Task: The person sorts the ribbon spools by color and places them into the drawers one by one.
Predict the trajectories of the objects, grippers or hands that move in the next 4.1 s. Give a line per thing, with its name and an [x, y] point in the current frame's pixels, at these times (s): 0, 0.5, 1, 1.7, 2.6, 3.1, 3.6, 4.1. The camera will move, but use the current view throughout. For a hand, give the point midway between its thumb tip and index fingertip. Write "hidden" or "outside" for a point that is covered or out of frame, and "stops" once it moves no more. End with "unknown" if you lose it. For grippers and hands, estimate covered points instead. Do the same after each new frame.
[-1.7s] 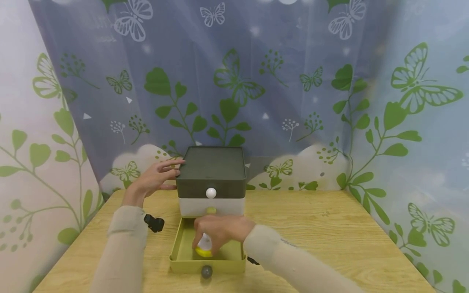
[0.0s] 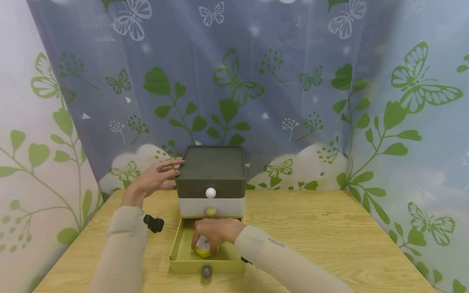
yellow ribbon spool: [204, 247] [206, 245] [207, 244] [208, 236] stops
yellow-green drawer with dark knob: [207, 253] [207, 253] [207, 253] [207, 253] [208, 252] [208, 253] [209, 247] [210, 242]
right hand: [205, 248] [202, 244] [202, 243] [207, 252] [210, 268] [213, 271] [211, 261] [212, 255]

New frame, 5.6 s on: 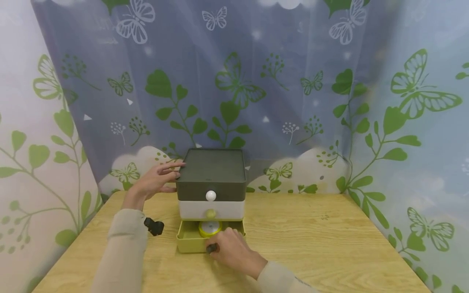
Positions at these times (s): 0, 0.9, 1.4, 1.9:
right hand: [210, 245] [209, 234] [210, 231] [210, 228]

